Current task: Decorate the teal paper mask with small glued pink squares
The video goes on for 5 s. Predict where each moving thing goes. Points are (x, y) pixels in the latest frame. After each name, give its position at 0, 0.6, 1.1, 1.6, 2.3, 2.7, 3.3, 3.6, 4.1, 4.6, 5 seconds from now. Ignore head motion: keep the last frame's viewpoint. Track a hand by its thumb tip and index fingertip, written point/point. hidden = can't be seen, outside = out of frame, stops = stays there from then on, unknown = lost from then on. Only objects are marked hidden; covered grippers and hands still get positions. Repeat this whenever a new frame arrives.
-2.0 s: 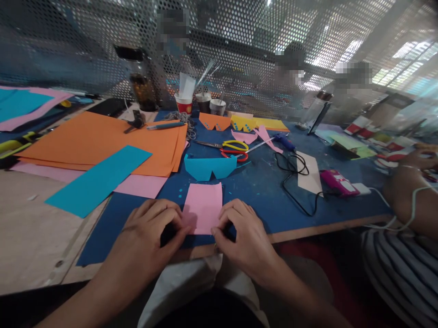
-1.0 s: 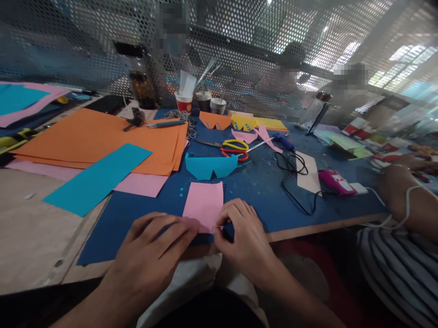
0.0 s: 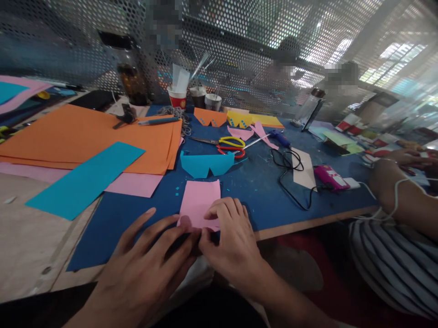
teal paper mask: (207, 164) (207, 164) (207, 164) (207, 164) (207, 164) (207, 164) (207, 164) (207, 164) (207, 164) (204, 164) (202, 136)
left hand: (185, 251)/(198, 237) (182, 248)/(196, 233) (194, 227)/(188, 230) (192, 226)/(191, 219) (174, 227)/(187, 219) (171, 226)/(188, 220) (182, 224)/(188, 220) (173, 227)/(188, 219) (175, 220)/(187, 217) (179, 162)/(184, 150) (168, 142)/(164, 123)
right hand: (211, 229)/(208, 220) (225, 232)/(212, 218) (216, 225)/(210, 218) (216, 228)/(209, 217) (229, 232)/(212, 219) (208, 230)/(207, 225) (221, 232)/(208, 221) (227, 232)/(208, 221) (213, 224)/(208, 222) (220, 154)/(216, 154) (220, 130)/(217, 132)

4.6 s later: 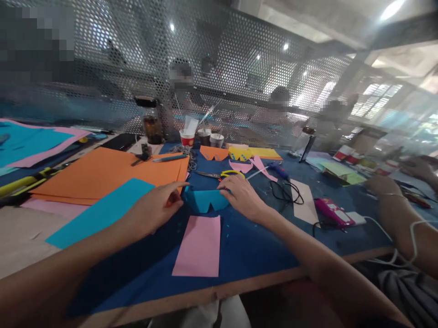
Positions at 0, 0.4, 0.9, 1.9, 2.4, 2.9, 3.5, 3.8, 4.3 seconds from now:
pink paper sheet: (199, 244) (199, 244) (199, 244) (202, 244) (204, 244) (204, 243) (207, 237) (201, 212) (198, 196)
teal paper mask: (207, 200) (206, 174) (204, 164) stops
left hand: (185, 199)/(190, 186) (177, 181)/(175, 164) (189, 205)/(194, 204) (198, 228)/(201, 213) (198, 225)/(202, 211) (198, 225)/(201, 211) (200, 220)/(201, 204) (195, 201)/(189, 192) (199, 211)/(197, 204)
right hand: (222, 190)/(217, 189) (221, 168)/(219, 170) (217, 155)/(214, 154) (209, 215)/(208, 210) (208, 222)/(212, 215) (205, 222)/(213, 215) (211, 208)/(210, 203) (208, 202)/(212, 194) (204, 205)/(212, 198)

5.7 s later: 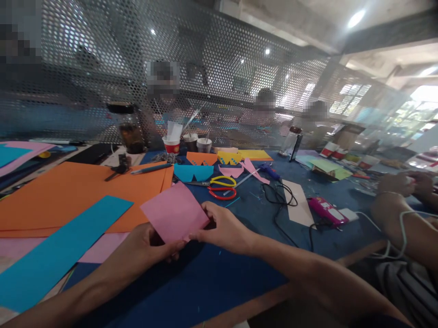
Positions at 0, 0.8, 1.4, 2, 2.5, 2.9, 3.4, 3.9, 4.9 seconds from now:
pink paper sheet: (175, 214) (174, 210) (174, 209) (178, 207) (170, 205) (172, 208) (157, 199) (153, 198) (145, 196)
red and yellow scissors: (214, 186) (214, 186) (214, 186) (214, 186) (214, 186) (214, 186) (214, 186) (212, 186) (224, 186)
left hand: (189, 241)/(180, 246) (186, 237)/(178, 241) (187, 237)/(176, 242) (183, 228)/(180, 231) (179, 221)/(174, 231) (183, 226)/(175, 234) (173, 215)/(167, 226) (170, 212)/(164, 223) (164, 210)/(161, 219)
right hand: (188, 239)/(196, 221) (190, 231)/(197, 215) (196, 214)/(199, 210) (203, 207)/(199, 207) (204, 200)/(200, 206) (198, 207)/(200, 212) (220, 189)/(217, 187) (223, 191)/(220, 182) (230, 193)/(236, 190)

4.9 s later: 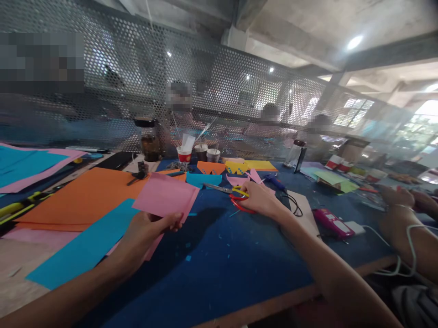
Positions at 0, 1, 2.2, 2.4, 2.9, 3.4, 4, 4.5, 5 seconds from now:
pink paper sheet: (166, 199) (183, 203) (191, 216) (193, 217) (194, 219) (190, 229) (154, 220) (148, 213) (151, 217)
red and yellow scissors: (232, 193) (214, 192) (202, 213) (205, 210) (215, 197) (224, 190) (212, 203) (205, 218) (204, 223)
left hand: (182, 212)/(178, 220) (187, 219)/(184, 210) (183, 215)/(184, 216) (184, 220)/(184, 213) (189, 207)/(185, 208) (202, 204)/(200, 202) (169, 197)/(167, 186) (157, 190)/(157, 180) (165, 197)/(163, 184)
right hand: (237, 200)/(243, 198) (203, 210)/(213, 198) (198, 233)/(205, 216) (196, 234)/(205, 218) (203, 220)/(211, 208) (209, 208)/(217, 207) (202, 215)/(203, 222) (204, 219)/(205, 250) (198, 230)/(208, 253)

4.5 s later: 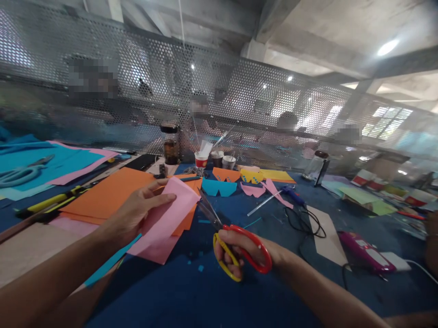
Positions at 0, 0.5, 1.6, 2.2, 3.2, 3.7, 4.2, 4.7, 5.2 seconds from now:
left hand: (178, 194)/(177, 184) (184, 202)/(183, 189) (180, 208)/(183, 187) (181, 210)/(184, 187) (182, 205)/(183, 184) stops
right hand: (221, 229)/(221, 263) (215, 241)/(223, 267) (217, 244)/(220, 278) (215, 245)/(225, 269) (215, 244)/(229, 266) (215, 244)/(231, 267) (214, 244)/(231, 268) stops

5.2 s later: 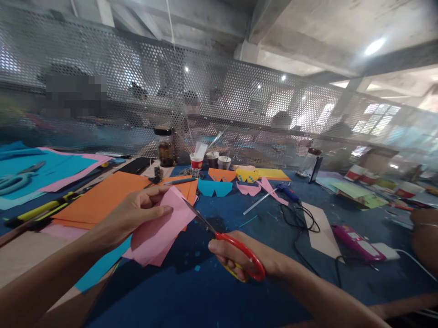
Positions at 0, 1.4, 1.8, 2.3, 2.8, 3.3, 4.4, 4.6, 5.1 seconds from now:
pink paper sheet: (163, 226) (160, 229) (161, 235) (163, 238) (160, 241) (160, 243) stops
left hand: (176, 207)/(178, 186) (175, 207)/(175, 188) (179, 210)/(181, 193) (180, 204)/(178, 206) (180, 206)/(186, 195) stops
right hand: (209, 245)/(228, 267) (209, 246)/(230, 267) (207, 243)/(223, 265) (206, 243)/(223, 265) (205, 247)/(220, 268) (204, 247)/(219, 269) (205, 247)/(223, 271) (205, 247)/(224, 271) (206, 248)/(229, 274)

